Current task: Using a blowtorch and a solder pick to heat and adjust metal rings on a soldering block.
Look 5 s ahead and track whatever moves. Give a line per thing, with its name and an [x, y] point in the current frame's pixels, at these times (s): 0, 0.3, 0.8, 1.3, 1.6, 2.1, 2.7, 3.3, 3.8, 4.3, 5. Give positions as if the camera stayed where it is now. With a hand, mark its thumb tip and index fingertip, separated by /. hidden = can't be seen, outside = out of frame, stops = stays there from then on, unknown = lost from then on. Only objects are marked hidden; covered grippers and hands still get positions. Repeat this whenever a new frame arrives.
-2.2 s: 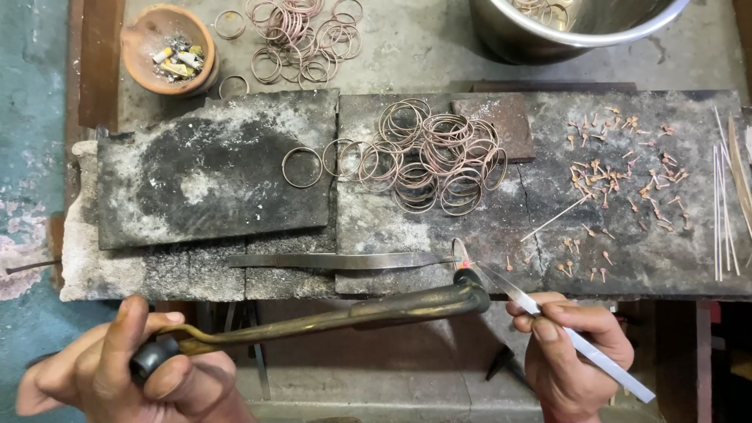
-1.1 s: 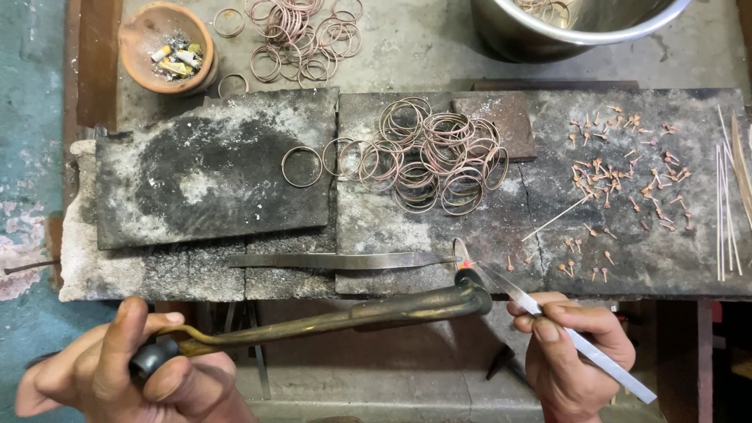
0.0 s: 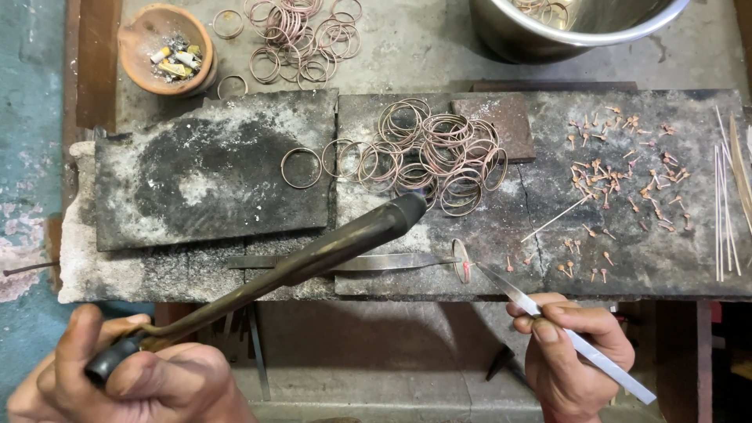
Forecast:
brass blowtorch: [268, 280] [260, 277] [254, 259] [263, 132] [468, 180] [479, 170] [477, 175] [475, 174] [474, 177] [323, 203] [342, 324]
long silver tweezers: [570, 335] [571, 334] [580, 327] [561, 329] [566, 330] [537, 349] [573, 371] [570, 313] [590, 327] [535, 393] [521, 393]
copper ring: [461, 261] [461, 261] [461, 261] [461, 261] [461, 261] [474, 242] [459, 260] [465, 254] [459, 265] [461, 261] [461, 255]
left hand: [125, 376]/[82, 312] [123, 365]/[81, 302] [113, 350]/[93, 293] [203, 269]/[143, 234] [360, 267]/[357, 248] [361, 275]/[361, 251] [367, 271]/[360, 254] [365, 272]/[363, 253] [367, 272]/[362, 252] [254, 327]/[208, 296] [251, 385]/[225, 349]
right hand: [542, 329]/[554, 316] [546, 331]/[555, 315] [568, 323]/[572, 302] [512, 308]/[533, 287] [509, 304]/[525, 285] [515, 313]/[527, 302] [554, 339]/[556, 331] [533, 290]/[531, 287] [537, 297]/[535, 293] [511, 374]/[522, 355] [500, 369]/[514, 359]

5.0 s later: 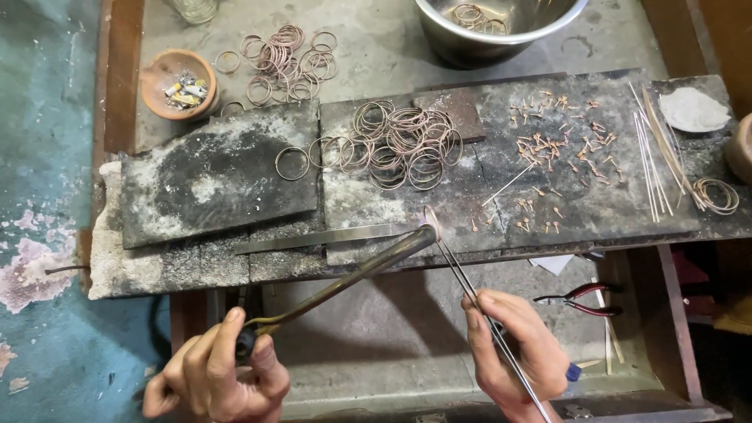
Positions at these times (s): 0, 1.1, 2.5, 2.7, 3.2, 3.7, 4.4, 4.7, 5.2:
brass blowtorch: [335, 288] [239, 222] [308, 278] [311, 278] [311, 275] [312, 276] [306, 269] [268, 235] [275, 240]
long silver tweezers: [493, 329] [589, 255] [539, 270] [538, 270] [538, 269] [537, 268] [540, 268] [578, 266] [552, 310]
left hand: [259, 338]/[235, 313] [172, 289]/[136, 269] [198, 329]/[170, 281] [199, 329]/[170, 281] [200, 329]/[171, 281] [200, 325]/[173, 278] [201, 322]/[167, 277] [179, 312]/[140, 273] [183, 308]/[146, 271]
right hand: [475, 313]/[484, 300] [570, 236]/[569, 232] [524, 277]/[532, 262] [524, 278]/[532, 263] [524, 277]/[533, 262] [523, 277]/[531, 262] [525, 276]/[534, 257] [560, 246]/[566, 239] [530, 300]/[534, 287]

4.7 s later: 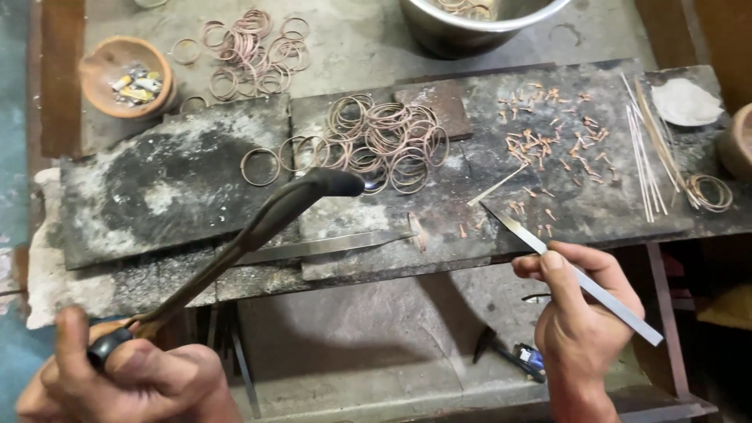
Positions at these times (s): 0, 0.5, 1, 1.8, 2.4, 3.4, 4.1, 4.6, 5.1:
long silver tweezers: [571, 273] [546, 322] [553, 323] [550, 331] [535, 319] [538, 315] [521, 303] [545, 280] [544, 276]
small copper pin: [462, 231] [455, 237] [453, 239] [451, 242] [439, 237] [445, 232] [441, 219] [427, 237] [433, 233]
left hand: [117, 359]/[70, 310] [123, 351]/[78, 307] [121, 359]/[75, 306] [109, 361]/[68, 309] [108, 361]/[74, 304] [118, 354]/[82, 302] stops
right hand: [552, 252]/[558, 244] [522, 311]/[526, 297] [522, 308]/[532, 294] [518, 310]/[528, 303] [504, 301]/[517, 292] [511, 308]/[517, 292] [496, 292]/[505, 273] [511, 278]/[517, 268] [511, 272]/[515, 259]

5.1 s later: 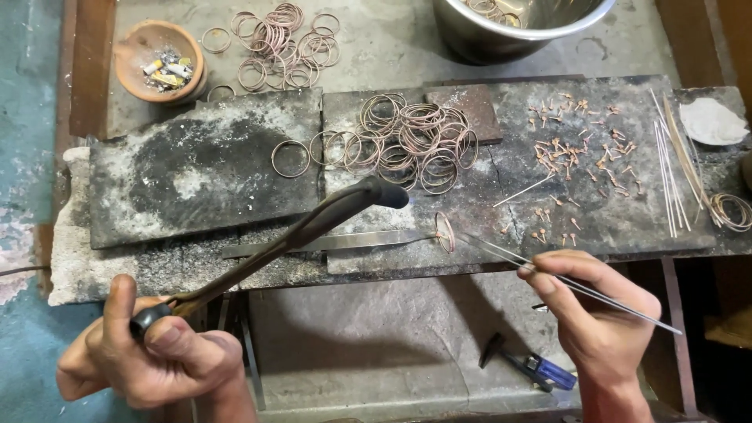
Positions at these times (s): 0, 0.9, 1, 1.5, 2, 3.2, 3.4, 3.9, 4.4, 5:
brass blowtorch: [273, 250] [274, 251] [273, 251] [285, 268] [298, 269] [310, 297] [308, 298] [313, 300] stops
long silver tweezers: [571, 283] [529, 311] [542, 310] [601, 281] [583, 279] [553, 275] [550, 274] stops
left hand: [158, 330]/[123, 277] [160, 327]/[125, 276] [160, 327]/[127, 278] [158, 339]/[122, 282] [171, 329]/[143, 276] [175, 361]/[136, 305] [180, 357]/[136, 303] [185, 361]/[141, 307] [185, 359]/[146, 304] [192, 365]/[139, 310]
right hand: [536, 277]/[541, 265] [524, 302]/[518, 289] [533, 307]/[535, 292] [585, 284]/[592, 263] [554, 272]/[559, 260] [541, 276]/[543, 262] stops

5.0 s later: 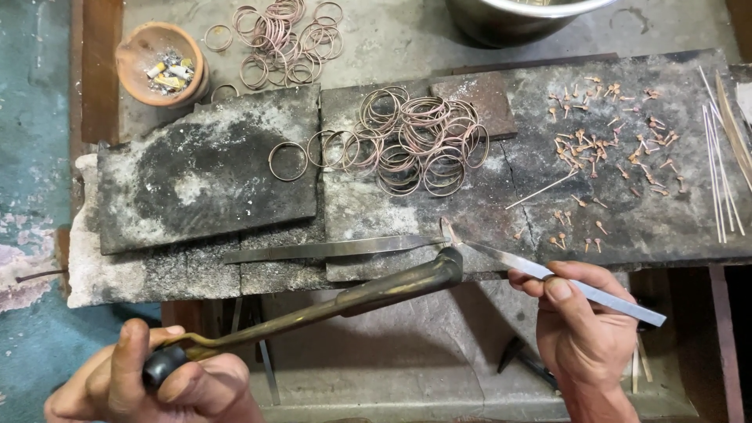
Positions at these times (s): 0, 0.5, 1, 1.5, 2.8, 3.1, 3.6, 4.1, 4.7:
brass blowtorch: [308, 315] [308, 313] [308, 314] [308, 315] [309, 315] [309, 315] [252, 276] [251, 270] [237, 260]
long silver tweezers: [565, 282] [566, 282] [565, 283] [565, 282] [566, 282] [566, 283] [566, 283] [568, 285] [607, 282]
copper ring: [448, 233] [448, 233] [448, 233] [448, 233] [448, 233] [448, 233] [448, 233] [448, 233] [473, 228]
left hand: [179, 380]/[128, 323] [182, 373]/[134, 322] [178, 379]/[139, 322] [174, 382]/[134, 325] [175, 363]/[135, 318] [180, 379]/[135, 323] [132, 391]/[77, 332] [138, 369]/[96, 322] [118, 365]/[88, 310]
right hand: [555, 288]/[558, 268] [555, 288]/[558, 268] [554, 288]/[558, 270] [555, 287]/[559, 269] [555, 289]/[558, 269] [556, 290]/[560, 270] [555, 289]/[559, 269] [564, 288]/[561, 267] [576, 262]/[583, 247]

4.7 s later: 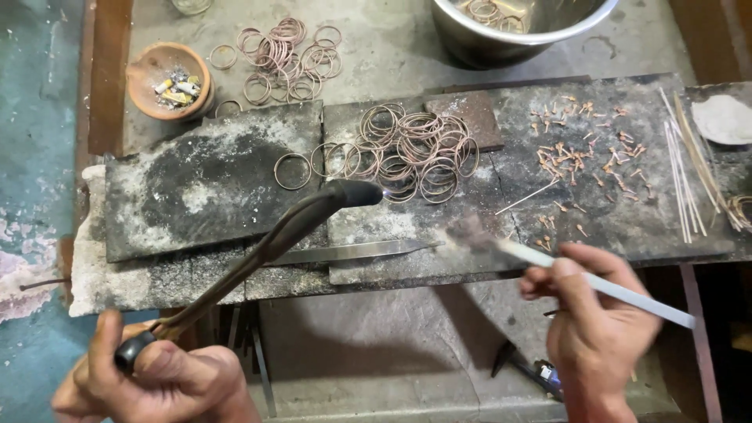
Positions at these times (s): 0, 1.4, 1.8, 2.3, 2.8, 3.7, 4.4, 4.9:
brass blowtorch: [249, 263] [195, 240] [272, 167] [441, 160] [442, 153] [395, 177] [256, 270] [253, 281]
long silver tweezers: [590, 280] [601, 191] [629, 247] [552, 313] [520, 281] [636, 294] [600, 277] [557, 285]
copper ring: hidden [453, 148] [467, 223] [467, 223] [442, 234] [443, 241] stops
thin solder wire: [526, 197] [526, 197] [526, 197] [526, 197] [526, 197] [526, 197] [526, 197] [465, 212]
left hand: [141, 362]/[109, 312] [117, 353]/[91, 315] [206, 281]/[152, 262] [370, 274]/[348, 241] [357, 262]/[343, 239] [328, 284]/[278, 265] [152, 356]/[120, 326] [138, 369]/[112, 314]
right hand: [562, 262]/[567, 249] [560, 190]/[566, 170] [572, 241]/[571, 217] [518, 295]/[518, 281] [531, 286]/[523, 271] [629, 282]/[621, 263] [591, 259]/[588, 250] [544, 277]/[544, 267]

